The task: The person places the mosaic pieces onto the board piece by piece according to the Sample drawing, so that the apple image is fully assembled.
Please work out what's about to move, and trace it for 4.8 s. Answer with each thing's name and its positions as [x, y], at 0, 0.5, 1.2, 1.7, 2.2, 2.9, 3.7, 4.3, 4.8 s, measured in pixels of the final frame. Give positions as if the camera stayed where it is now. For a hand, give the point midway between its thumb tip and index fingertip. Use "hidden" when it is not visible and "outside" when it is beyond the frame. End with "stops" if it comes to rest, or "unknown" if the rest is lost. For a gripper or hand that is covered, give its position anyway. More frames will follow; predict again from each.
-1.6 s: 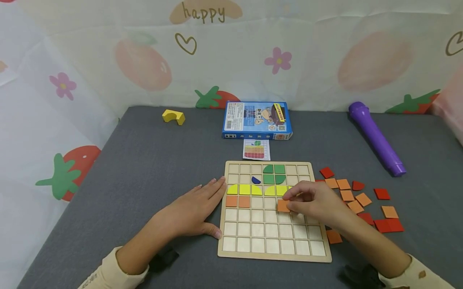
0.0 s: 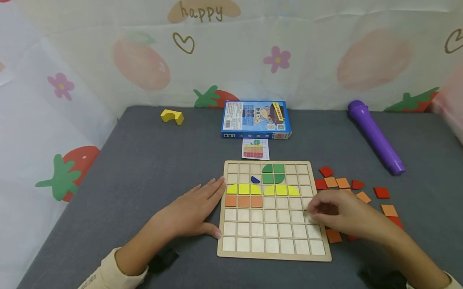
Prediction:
orange square tile: [333, 236] [335, 238] [329, 221] [324, 214] [314, 207] [299, 204] [274, 200] [270, 202] [270, 202]
right hand: [300, 213] [325, 235] [322, 215] [317, 206] [309, 200] [293, 198] [269, 194] [266, 196] [277, 199]

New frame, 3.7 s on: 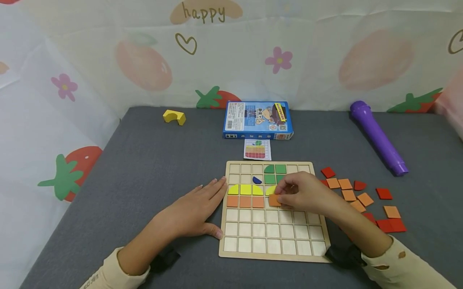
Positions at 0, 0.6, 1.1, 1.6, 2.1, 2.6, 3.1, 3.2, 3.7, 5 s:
orange square tile: [330, 210] [330, 210] [330, 210] [330, 210] [330, 210] [331, 212] [329, 207] [328, 204] [323, 200] [296, 201]
right hand: [271, 194] [267, 197] [279, 200] [287, 201] [326, 209] [319, 208] [318, 200] [317, 197] [313, 193] [290, 194]

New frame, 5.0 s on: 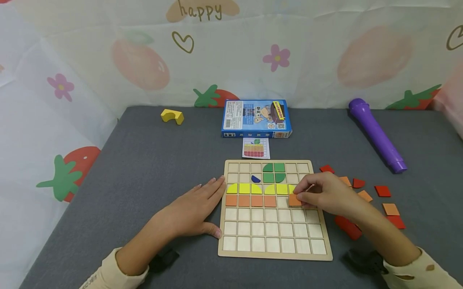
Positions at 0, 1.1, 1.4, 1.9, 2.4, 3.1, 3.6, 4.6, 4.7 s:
orange square tile: [295, 200] [283, 202] stops
orange square tile: [364, 226] [364, 226] [364, 226] [363, 223] [356, 224] [342, 211] [328, 205] [300, 202] [297, 203]
right hand: [289, 193] [292, 190] [324, 200] [348, 223] [342, 219] [332, 202] [318, 198] [294, 195] [292, 196]

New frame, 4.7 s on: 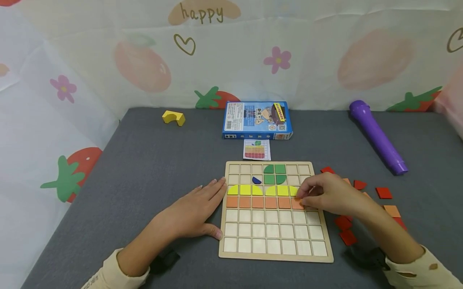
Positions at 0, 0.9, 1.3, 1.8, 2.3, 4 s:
orange square tile: hidden [357, 206] [356, 205] [355, 205] [355, 204] [264, 217]
right hand: [293, 197] [334, 195] [343, 203] [341, 201] [340, 198] [261, 209]

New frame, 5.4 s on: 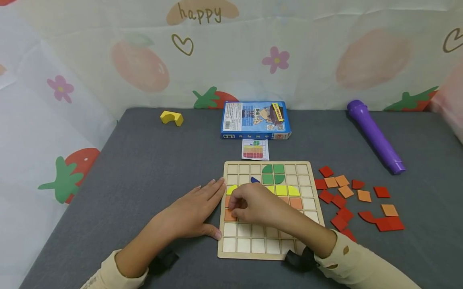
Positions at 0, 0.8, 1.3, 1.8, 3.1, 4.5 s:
orange square tile: [389, 210] [389, 210] hidden hidden [330, 205] [262, 215]
right hand: [229, 209] [309, 199] unknown

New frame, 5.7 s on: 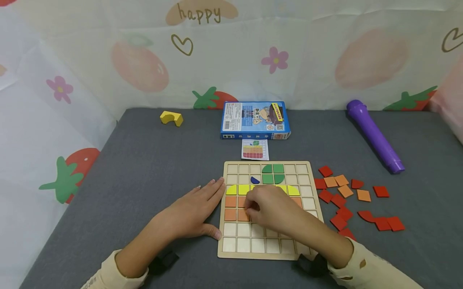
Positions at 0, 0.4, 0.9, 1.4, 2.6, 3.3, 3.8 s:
orange square tile: [345, 191] [345, 191] [344, 191] [343, 190] [334, 191] [309, 200] [291, 206]
right hand: [243, 208] [271, 197] [329, 188] [327, 187] [323, 187] [302, 194] [285, 199]

